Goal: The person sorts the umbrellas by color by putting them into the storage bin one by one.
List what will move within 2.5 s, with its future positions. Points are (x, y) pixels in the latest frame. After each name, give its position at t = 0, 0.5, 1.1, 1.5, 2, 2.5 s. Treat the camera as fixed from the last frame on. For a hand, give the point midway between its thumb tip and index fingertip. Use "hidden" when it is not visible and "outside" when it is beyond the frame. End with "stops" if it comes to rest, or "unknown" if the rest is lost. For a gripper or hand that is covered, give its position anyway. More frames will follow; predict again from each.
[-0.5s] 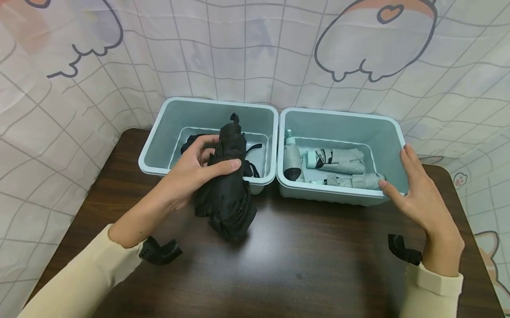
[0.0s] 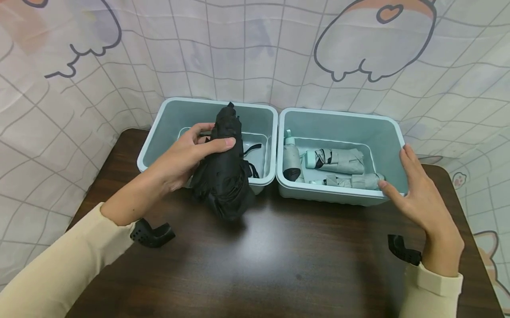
black folded umbrella: (224, 165) (217, 147) (222, 131) (234, 130) (254, 157) (254, 157)
left hand: (226, 135) (219, 119) (228, 104) (240, 106) (231, 108) (216, 118)

